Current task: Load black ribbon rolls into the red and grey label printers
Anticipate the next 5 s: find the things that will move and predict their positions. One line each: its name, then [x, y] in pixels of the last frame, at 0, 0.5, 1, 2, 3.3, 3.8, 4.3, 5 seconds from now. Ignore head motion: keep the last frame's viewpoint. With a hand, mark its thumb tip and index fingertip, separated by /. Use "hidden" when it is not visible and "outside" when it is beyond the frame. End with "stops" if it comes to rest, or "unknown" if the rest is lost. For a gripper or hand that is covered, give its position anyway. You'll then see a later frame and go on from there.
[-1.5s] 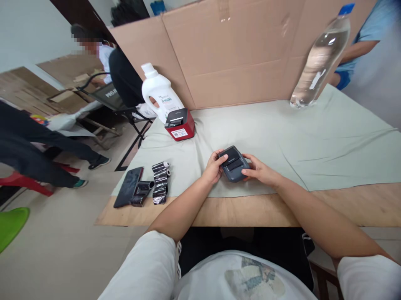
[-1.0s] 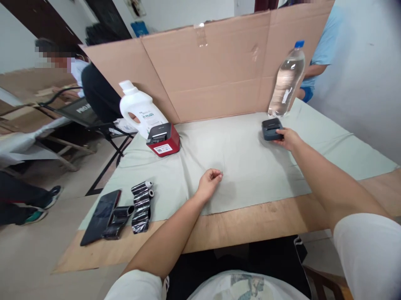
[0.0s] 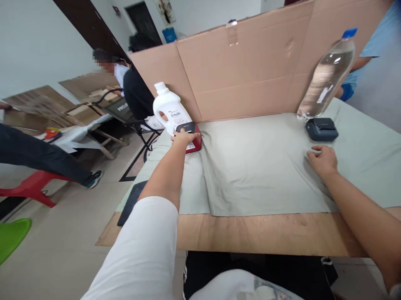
red label printer: [190, 137] [239, 152] [254, 170] [251, 174] [254, 176] [254, 177] [253, 177] [259, 173]
black ribbon roll: hidden hidden hidden hidden [231, 176] [178, 188] [179, 184] [179, 184]
black ribbon roll: [168, 182] [168, 182] [168, 182] [168, 182] hidden hidden [164, 187] [249, 195]
left hand: [200, 135]/[184, 129] [244, 148]/[233, 138] [246, 159]/[239, 154] [236, 175]/[234, 152] [221, 164]/[226, 153] [178, 177]/[178, 170] [161, 186]/[167, 176] [245, 201]/[257, 183]
right hand: [309, 152]/[310, 150] [308, 152]/[307, 153] [295, 155]/[292, 154] [255, 191]/[256, 183] [276, 175]/[270, 165] [276, 174]/[269, 165] [276, 174]/[269, 165] [260, 191]/[268, 174]

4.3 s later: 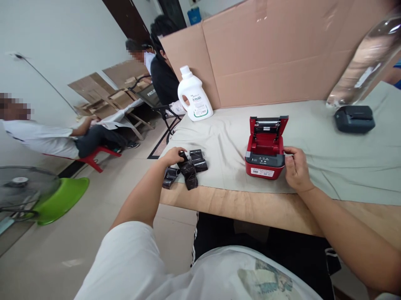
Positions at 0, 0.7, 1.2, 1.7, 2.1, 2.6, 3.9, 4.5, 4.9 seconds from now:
red label printer: [265, 157] [269, 151] [266, 152] [265, 152] [265, 152] [265, 153] [259, 150] [206, 117] [204, 117]
black ribbon roll: [184, 161] [254, 162] [268, 148] [266, 148] [267, 152] hidden hidden hidden hidden
left hand: [182, 160]/[187, 154] [254, 171]/[267, 159] [263, 153]/[270, 145] [268, 152]/[269, 147] [253, 125]/[254, 115] [249, 156]/[254, 146] [241, 149]/[245, 141] [196, 112]/[201, 113] [202, 121]/[203, 121]
right hand: [289, 157]/[283, 149] [269, 170]/[280, 154] [272, 170]/[267, 168] [274, 168]/[269, 166] [274, 169]/[268, 167] [264, 171]/[275, 150] [276, 163]/[274, 150] [266, 170]/[263, 160] [264, 171]/[261, 163]

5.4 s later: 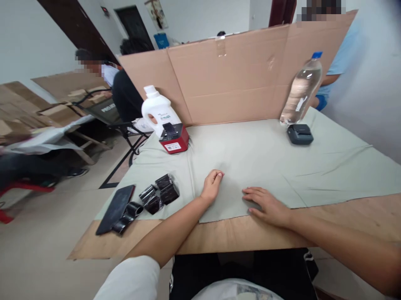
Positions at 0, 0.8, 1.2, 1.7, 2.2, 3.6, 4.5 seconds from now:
grey label printer: [300, 134] [275, 135] [220, 175] [230, 179] [231, 182] [236, 187] [238, 186]
left hand: [220, 173]/[223, 177] [227, 176]/[227, 171] [219, 173]/[207, 158] [222, 177]/[221, 160] [220, 184]/[225, 164] [225, 185]/[230, 170] [223, 181]/[228, 173]
right hand: [249, 203]/[243, 194] [273, 143]/[283, 132] [223, 195]/[225, 174] [231, 184]/[239, 164] [233, 184]/[238, 165] [242, 167]/[248, 174] [240, 179]/[239, 173]

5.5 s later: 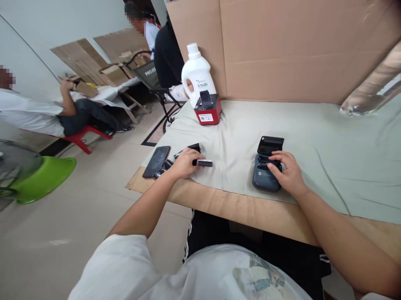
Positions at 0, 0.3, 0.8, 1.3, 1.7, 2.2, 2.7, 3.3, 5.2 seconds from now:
grey label printer: [268, 169] [268, 169] [267, 169] [268, 171] [268, 170] [267, 169] [267, 173] [269, 170] [372, 127]
black ribbon roll: [182, 157] [182, 157] [182, 142] [270, 166] [270, 164] [268, 166] hidden hidden hidden
left hand: [201, 165]/[206, 157] [177, 153]/[183, 142] [186, 147]/[188, 136] [268, 171]/[275, 163] [270, 167]/[276, 161] [253, 142]/[254, 137] [264, 157]/[261, 156] [271, 159]/[266, 153] [267, 161]/[265, 161]
right hand: [270, 163]/[270, 159] [270, 163]/[270, 159] [274, 160]/[273, 157] [283, 155]/[281, 154] [284, 155]/[282, 153] [295, 150]/[285, 144] [273, 159]/[274, 159] [275, 158]/[278, 151] unknown

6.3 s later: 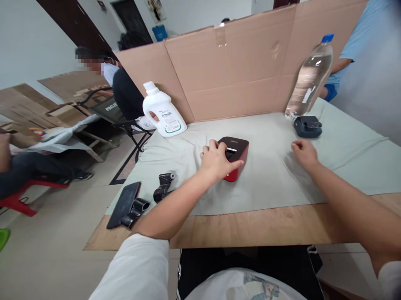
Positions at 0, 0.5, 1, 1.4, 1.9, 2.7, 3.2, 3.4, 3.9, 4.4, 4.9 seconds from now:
red label printer: [232, 157] [239, 168] [242, 165] [241, 167] stops
black ribbon roll: hidden hidden hidden hidden hidden hidden hidden hidden [242, 166] [201, 162] [178, 177]
left hand: [241, 161]/[227, 151] [232, 166]/[225, 160] [221, 164]/[227, 153] [224, 168]/[224, 154] [226, 172]/[224, 147] [225, 171]/[232, 152] [226, 170]/[229, 150] [230, 158]/[231, 149] [241, 167]/[241, 161] [199, 160]/[200, 154] [166, 181]/[172, 170]
right hand: [291, 146]/[290, 147] [257, 166]/[254, 159] [245, 189]/[263, 161] [243, 192]/[250, 168] [241, 192]/[243, 182] [243, 192]/[242, 181] [244, 192]/[243, 179] [254, 184]/[252, 172] [266, 170]/[262, 163] stops

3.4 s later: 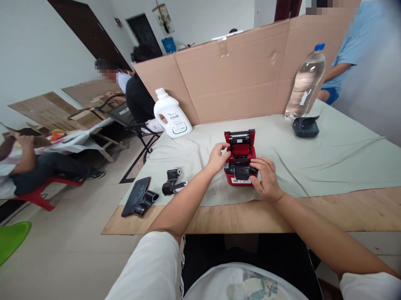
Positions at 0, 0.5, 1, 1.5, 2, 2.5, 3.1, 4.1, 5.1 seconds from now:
black ribbon roll: [174, 175] [174, 175] [172, 176] [170, 176] [171, 181] [242, 157] [241, 162] hidden hidden
black ribbon roll: hidden [241, 161] [205, 157] [184, 170] stops
left hand: [230, 154]/[232, 147] [241, 164]/[241, 158] [203, 156]/[204, 150] [173, 176]/[179, 167] [168, 187]/[179, 177] [238, 162]/[244, 155] [235, 141]/[238, 138] [231, 169]/[234, 159] unknown
right hand: [251, 176]/[249, 165] [262, 164]/[259, 158] [261, 165]/[258, 159] [261, 165]/[257, 159] [259, 166]/[257, 159] [251, 175]/[255, 160] [248, 177]/[246, 171] [244, 178]/[248, 158] [257, 170]/[252, 159]

